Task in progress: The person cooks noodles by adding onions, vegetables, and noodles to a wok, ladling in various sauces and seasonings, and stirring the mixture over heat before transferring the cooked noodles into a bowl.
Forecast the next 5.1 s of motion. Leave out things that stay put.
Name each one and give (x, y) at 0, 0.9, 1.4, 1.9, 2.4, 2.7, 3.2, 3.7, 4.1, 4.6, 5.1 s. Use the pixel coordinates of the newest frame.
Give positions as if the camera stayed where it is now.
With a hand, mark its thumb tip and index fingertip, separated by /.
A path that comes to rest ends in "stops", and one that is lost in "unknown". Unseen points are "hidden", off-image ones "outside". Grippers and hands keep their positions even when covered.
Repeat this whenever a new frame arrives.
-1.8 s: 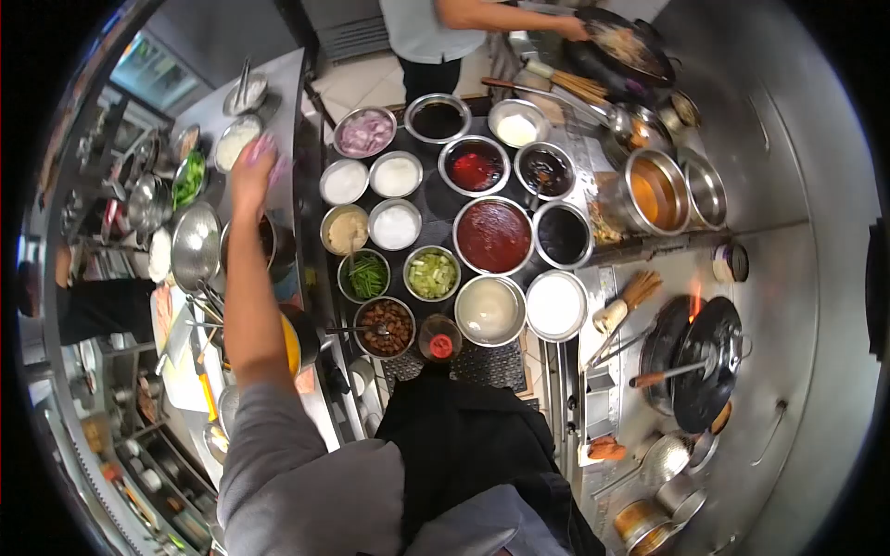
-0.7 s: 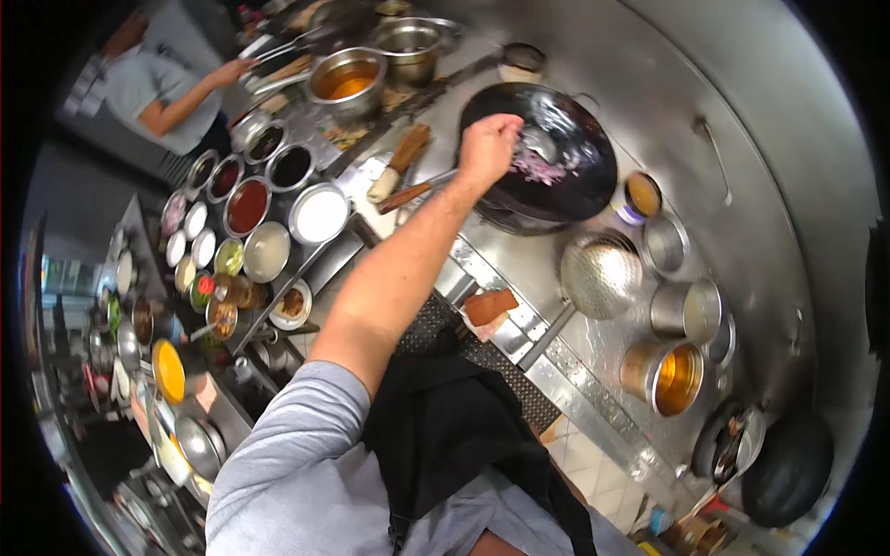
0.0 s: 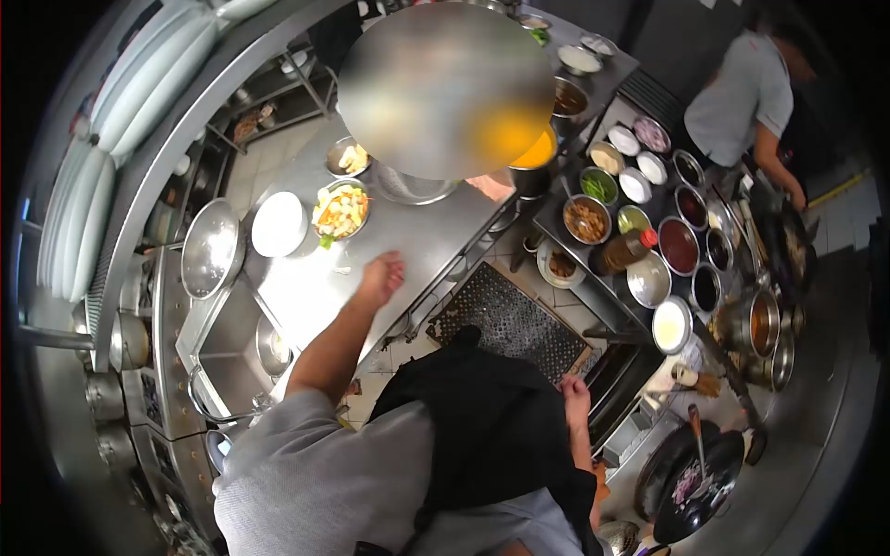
long steel ladle with wooden handle: (701, 452) (701, 452) (701, 452) (704, 457) (714, 452) (701, 461) (712, 444) (736, 447) (743, 460) (724, 513) (717, 462)
shallow steel bowl: (341, 210) (569, 343) outside (583, 551) (620, 536) (623, 544) (702, 521) (745, 516) outside (310, 320) hidden
chopped vegetables and noodles: (339, 210) (566, 339) (603, 551) (582, 547) (618, 532) (620, 543) (677, 518) (691, 485) stops
left hand: (395, 255)/(399, 254) (549, 346)/(540, 355) (722, 509)/(730, 505) (700, 424)/(712, 431) (705, 428)/(716, 429) (709, 421)/(711, 422) (707, 413)/(713, 414) (727, 407)/(739, 414) (723, 439)/(734, 440) (703, 493)/(709, 498) (684, 460)/(698, 458)
right hand: (566, 378)/(561, 378) (597, 387)/(597, 383) outside outside (620, 554)/(621, 550) outside (694, 539)/(688, 543) (726, 520)/(725, 520) outside (334, 344)/(341, 349) (505, 506)/(500, 497)

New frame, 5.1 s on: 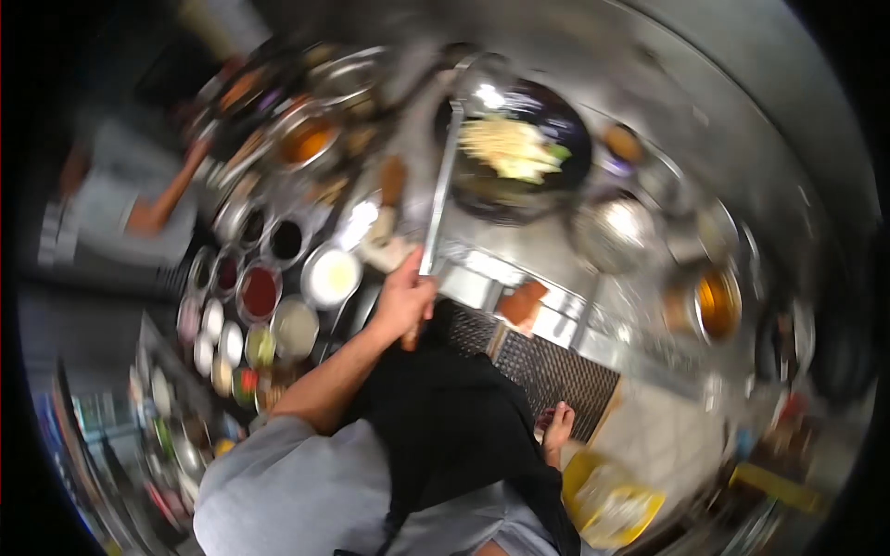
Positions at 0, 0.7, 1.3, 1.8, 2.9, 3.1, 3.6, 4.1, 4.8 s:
long steel ladle with wooden handle: (442, 188) (230, 319) (233, 315) (218, 317) (453, 163) (431, 141) (602, 164) (671, 216) (679, 221)
left hand: (433, 284)/(433, 244) (263, 330)/(261, 326) (257, 324)/(256, 324) (240, 339)/(242, 344) (412, 230)/(421, 201) (396, 204)/(398, 173) (566, 230)/(570, 222) (664, 234)/(663, 238) (669, 236)/(668, 242)
right hand: (565, 404)/(558, 407) (550, 400)/(555, 402) (542, 398)/(550, 405) (539, 393)/(539, 401) (504, 398)/(505, 406) (502, 400)/(501, 410) (539, 409)/(533, 415) (548, 452)/(542, 460) (577, 426)/(570, 429)

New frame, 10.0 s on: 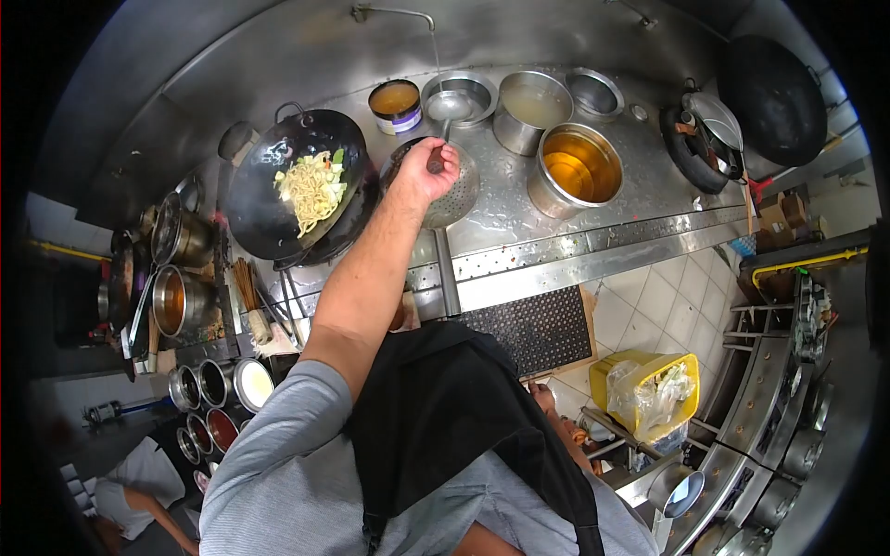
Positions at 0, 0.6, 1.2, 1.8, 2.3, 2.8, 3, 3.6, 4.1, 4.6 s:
long steel ladle with wooden handle: (445, 131) (446, 129) (445, 127) (443, 126) (435, 125) (328, 139) (264, 162) (274, 166) (418, 135) (427, 135)
right hand: (530, 379)/(532, 384) (528, 381)/(530, 386) (526, 382)/(526, 386) (527, 382)/(528, 387) (525, 388)/(526, 394) (504, 386)/(508, 390) (494, 374)/(497, 378) (482, 369)/(487, 372) (511, 392)/(513, 397) (519, 380)/(521, 387)

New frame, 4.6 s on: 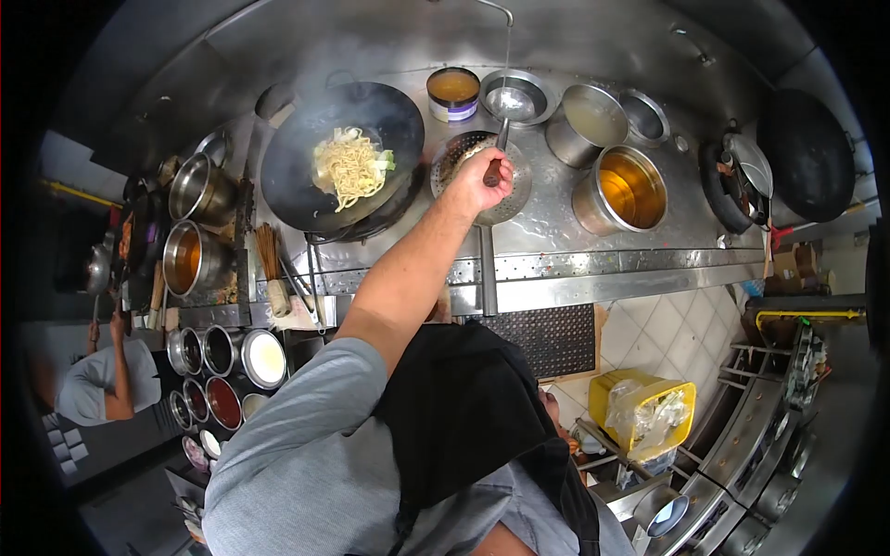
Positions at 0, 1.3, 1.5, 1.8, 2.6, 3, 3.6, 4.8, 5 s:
left hand: (504, 155)/(503, 159) (507, 151)/(506, 155) (507, 150)/(505, 155) (507, 149)/(505, 154) (508, 149)/(507, 153) (508, 146)/(505, 150) (508, 142)/(504, 147) (513, 137)/(510, 142) (517, 137)/(514, 142)

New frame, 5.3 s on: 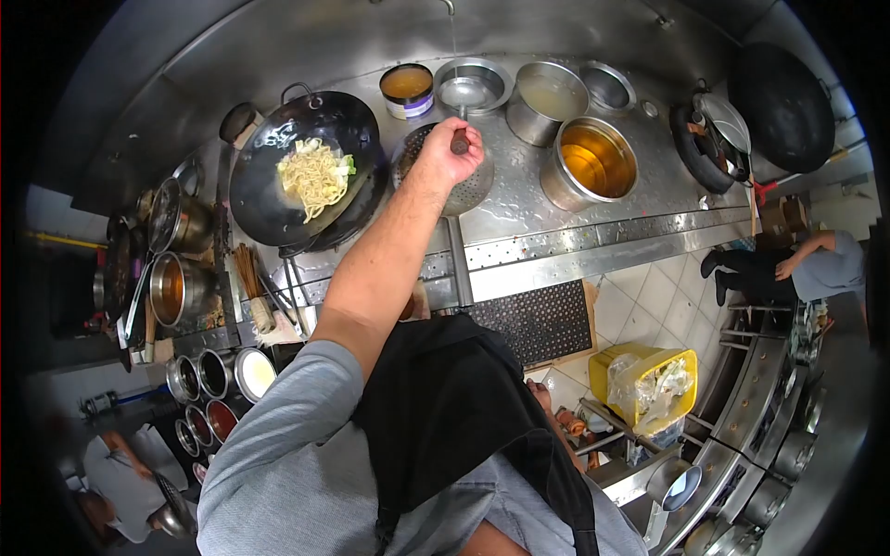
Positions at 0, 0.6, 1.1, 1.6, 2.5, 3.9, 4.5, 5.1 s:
long steel ladle with wooden handle: (462, 114) (463, 113) (464, 112) (465, 111) (466, 111) (252, 217) (324, 250) (347, 265)
left hand: (466, 122)/(463, 128) (466, 120)/(463, 126) (466, 119)/(462, 125) (466, 118)/(463, 124) (463, 113)/(458, 118) (228, 297)/(238, 269) (336, 291)/(335, 294) (343, 307)/(344, 300)
right hand: (529, 377)/(527, 384) (530, 378)/(528, 383) (532, 376)/(532, 382) (534, 375)/(532, 381) (534, 375)/(533, 380) (453, 406)/(453, 410) outside outside

